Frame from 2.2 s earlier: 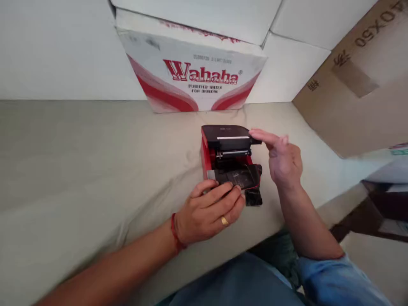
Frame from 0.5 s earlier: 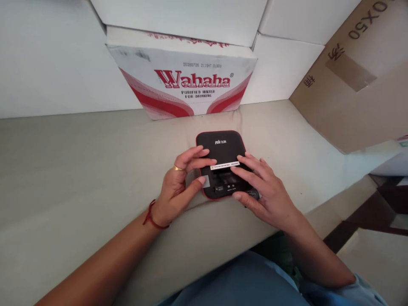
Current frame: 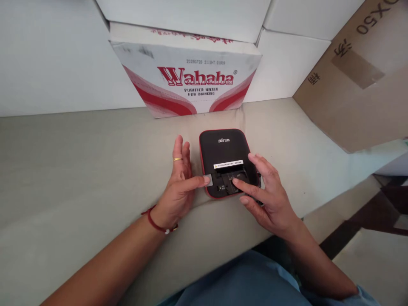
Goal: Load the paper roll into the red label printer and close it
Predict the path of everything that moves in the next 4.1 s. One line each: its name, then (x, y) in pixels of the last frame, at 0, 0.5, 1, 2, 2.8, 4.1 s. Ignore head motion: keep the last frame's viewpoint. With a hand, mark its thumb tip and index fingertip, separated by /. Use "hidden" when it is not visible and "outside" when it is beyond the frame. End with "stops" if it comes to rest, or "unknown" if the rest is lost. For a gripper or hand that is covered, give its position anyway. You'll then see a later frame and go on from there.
black paper roll with white core: hidden (222, 159) (225, 157) (277, 159) stops
black paper roll with white core: (254, 195) (254, 195) (254, 195) (254, 195) hidden (222, 158)
left hand: (209, 176)/(180, 136) (211, 178)/(190, 139) (211, 178)/(199, 143) (211, 177)/(199, 145) (211, 176)/(202, 147) (210, 180)/(203, 157)
right hand: (242, 197)/(233, 183) (241, 198)/(228, 190) (233, 154)/(225, 153) (277, 157)/(275, 151) unknown

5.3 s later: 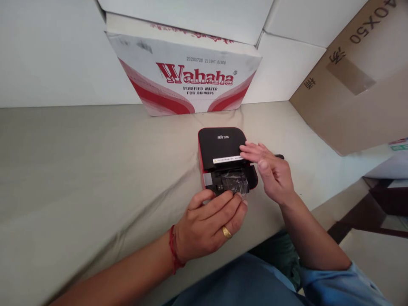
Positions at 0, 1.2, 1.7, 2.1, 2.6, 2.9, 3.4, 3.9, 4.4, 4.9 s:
black paper roll with white core: (279, 158) (279, 158) (279, 158) (279, 158) (279, 158) (279, 158) (276, 158) (255, 154) (226, 149) (224, 158)
black paper roll with white core: (222, 158) (222, 158) (222, 158) (222, 158) (227, 156) (269, 151) (251, 194) stops
left hand: (236, 211)/(247, 208) (209, 174)/(205, 149) (210, 178)/(188, 135) (211, 178)/(194, 137) (211, 176)/(200, 142) stops
right hand: (258, 161)/(237, 156) (245, 175)/(233, 171) (254, 196)/(240, 189) (251, 182)/(238, 183) (230, 158)/(223, 155) (265, 161)/(258, 151) (276, 162)/(266, 153) unknown

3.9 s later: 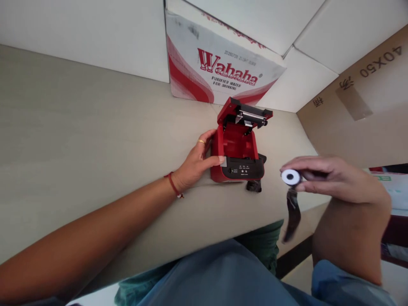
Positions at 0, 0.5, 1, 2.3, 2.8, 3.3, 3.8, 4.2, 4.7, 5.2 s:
black paper roll with white core: (260, 153) (238, 142) (237, 148) stops
left hand: (225, 158)/(220, 131) (226, 159)/(220, 131) (225, 159)/(220, 131) (237, 184)/(252, 185) (237, 184)/(251, 168) (222, 158)/(236, 142) (224, 159)/(213, 122) (225, 161)/(214, 121) (224, 162)/(215, 123) (225, 161)/(216, 126)

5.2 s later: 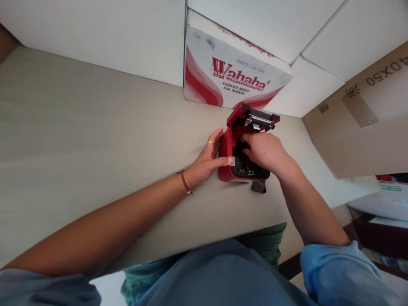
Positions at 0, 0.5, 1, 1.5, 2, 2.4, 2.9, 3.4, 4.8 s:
black paper roll with white core: (243, 149) (295, 166) (276, 182) stops
black paper roll with white core: (258, 186) (258, 186) (268, 161) (306, 160) (248, 142) (245, 144) (243, 145) (244, 149) (246, 150)
left hand: (233, 160)/(225, 127) (233, 160)/(227, 130) (233, 159)/(229, 133) (233, 159)/(230, 133) (233, 159)/(229, 133) (233, 159)/(230, 133) (234, 159)/(230, 133) (232, 159)/(229, 133) (243, 179)/(259, 175)
right hand: (249, 150)/(243, 145) (296, 169)/(295, 166) (264, 161)/(260, 154) (298, 170)/(289, 159) (249, 146)/(241, 137) (250, 146)/(241, 139) (250, 142)/(246, 140) (249, 145)/(241, 137) (298, 119)/(269, 118)

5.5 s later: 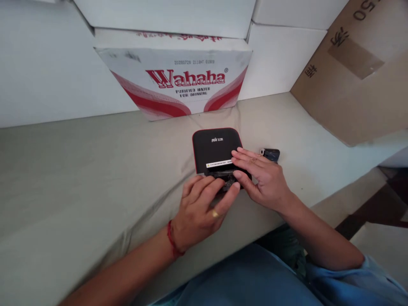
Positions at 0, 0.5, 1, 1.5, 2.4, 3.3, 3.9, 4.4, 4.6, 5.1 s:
red and black label printer with hinged lid: (219, 158) (219, 161) (220, 162) (222, 153) (225, 152) (222, 154) (224, 156) (222, 157) (219, 154) (219, 154)
black paper roll with white core: (270, 154) (270, 154) (270, 154) (270, 154) (270, 154) (270, 154) (271, 152) (273, 171) (226, 152) (219, 152)
black paper roll with white core: (217, 160) (217, 160) (217, 160) (217, 160) (221, 156) (267, 176) (252, 195) stops
left hand: (222, 194)/(239, 187) (198, 171)/(188, 138) (203, 177)/(185, 136) (204, 177)/(193, 140) (206, 176)/(199, 141) (204, 179)/(196, 141) (204, 183)/(190, 137) (205, 183)/(193, 139) (206, 183)/(192, 153) (224, 197)/(241, 181)
right hand: (235, 171)/(227, 162) (238, 186)/(229, 180) (237, 196)/(225, 185) (226, 146)/(218, 149) (227, 155)/(224, 149) (272, 186)/(275, 180) (271, 155)/(264, 147) (264, 170)/(262, 156) (232, 163)/(225, 150) (223, 154)/(212, 148)

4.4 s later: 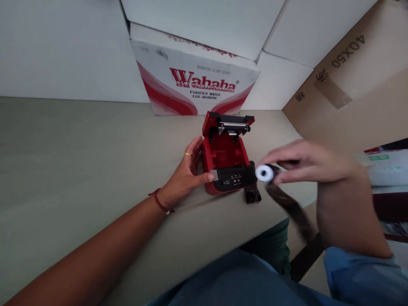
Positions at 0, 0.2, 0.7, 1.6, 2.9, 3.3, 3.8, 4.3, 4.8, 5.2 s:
black paper roll with white core: (272, 173) (230, 153) (223, 153) (226, 158) (226, 158) (226, 158) (226, 158) (227, 156) (228, 153) (226, 144)
left hand: (214, 177)/(203, 137) (214, 177)/(207, 147) (230, 192)/(247, 177) (235, 196)/(243, 189) (213, 177)/(197, 132) (215, 173)/(196, 136) (215, 176)/(200, 139) (215, 175)/(206, 142) stops
right hand: (264, 171)/(261, 160) (236, 162)/(229, 151) (228, 154)/(217, 148) (260, 127)/(241, 126) (245, 180)/(238, 171) (244, 184)/(237, 177) (238, 154)/(230, 155) (229, 153)/(225, 149) (233, 155)/(222, 145) (232, 152)/(225, 143)

